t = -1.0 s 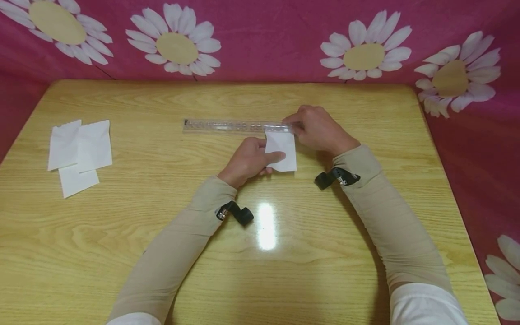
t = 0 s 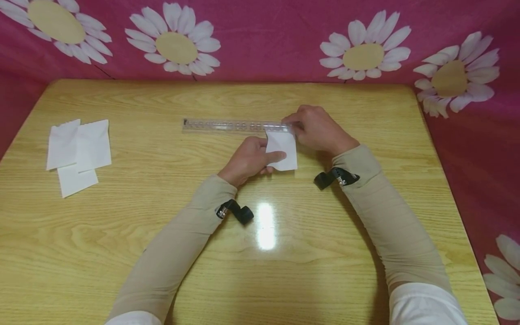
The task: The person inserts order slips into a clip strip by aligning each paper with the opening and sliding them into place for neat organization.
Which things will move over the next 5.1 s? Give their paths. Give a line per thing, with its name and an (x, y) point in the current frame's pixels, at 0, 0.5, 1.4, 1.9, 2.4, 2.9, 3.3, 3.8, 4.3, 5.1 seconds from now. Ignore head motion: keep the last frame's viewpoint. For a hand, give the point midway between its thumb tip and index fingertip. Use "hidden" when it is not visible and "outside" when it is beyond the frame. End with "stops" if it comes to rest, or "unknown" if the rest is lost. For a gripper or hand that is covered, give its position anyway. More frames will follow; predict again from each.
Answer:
white paper order slip: (282, 148) (282, 148) (283, 149) (285, 149) (286, 149) (287, 150) (287, 150) (289, 151) (290, 151) (293, 151)
left hand: (286, 155) (287, 155) (288, 155) (289, 155) (291, 155) (291, 155) (292, 155) (294, 155) stops

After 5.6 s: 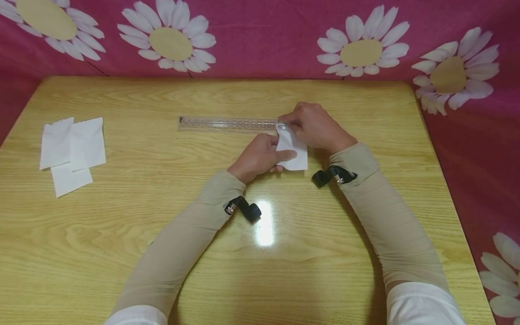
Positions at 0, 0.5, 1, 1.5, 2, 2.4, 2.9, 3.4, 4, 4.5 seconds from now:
left hand: (296, 153) (299, 153) (300, 153) (301, 154) (301, 154) (298, 155) (287, 159) (264, 150) (220, 137) (180, 135)

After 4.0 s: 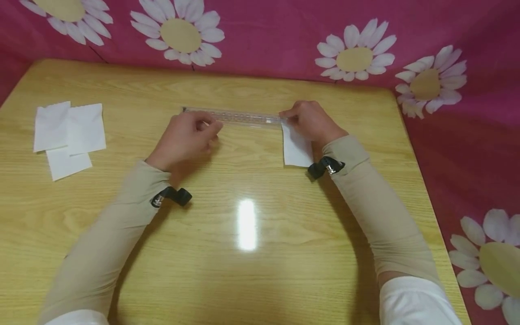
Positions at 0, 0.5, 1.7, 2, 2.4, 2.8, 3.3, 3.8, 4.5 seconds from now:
white paper order slip: (86, 129) (86, 129) (86, 129) (86, 129) (86, 129) (86, 129) (83, 129) (81, 125) (81, 108)
left hand: (226, 128) (187, 125) (120, 101) (100, 100) (82, 107) (75, 126) (82, 132) (84, 131) (79, 108)

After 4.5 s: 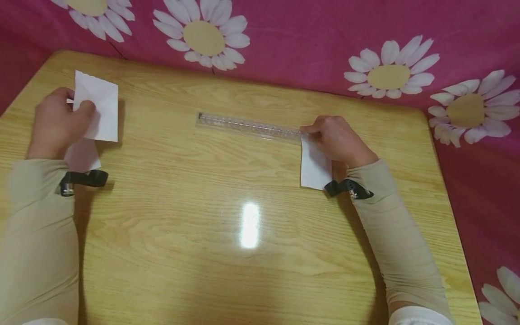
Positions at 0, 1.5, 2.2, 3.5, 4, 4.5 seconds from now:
white paper order slip: (96, 107) (137, 115) (155, 121) (173, 130) (175, 131) (178, 133)
left hand: (95, 106) (138, 117) (158, 122) (178, 128) (180, 128) (183, 129)

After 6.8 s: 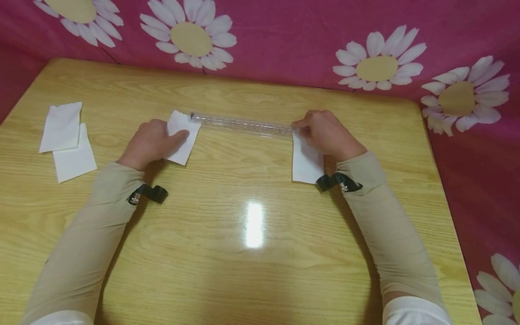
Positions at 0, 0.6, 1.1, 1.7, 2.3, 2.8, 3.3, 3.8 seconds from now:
white paper order slip: (181, 138) (184, 139) (187, 139) (190, 140) (192, 140) (195, 141) stops
left hand: (187, 140) (190, 141) (192, 141) (194, 142) (197, 143) (199, 144) stops

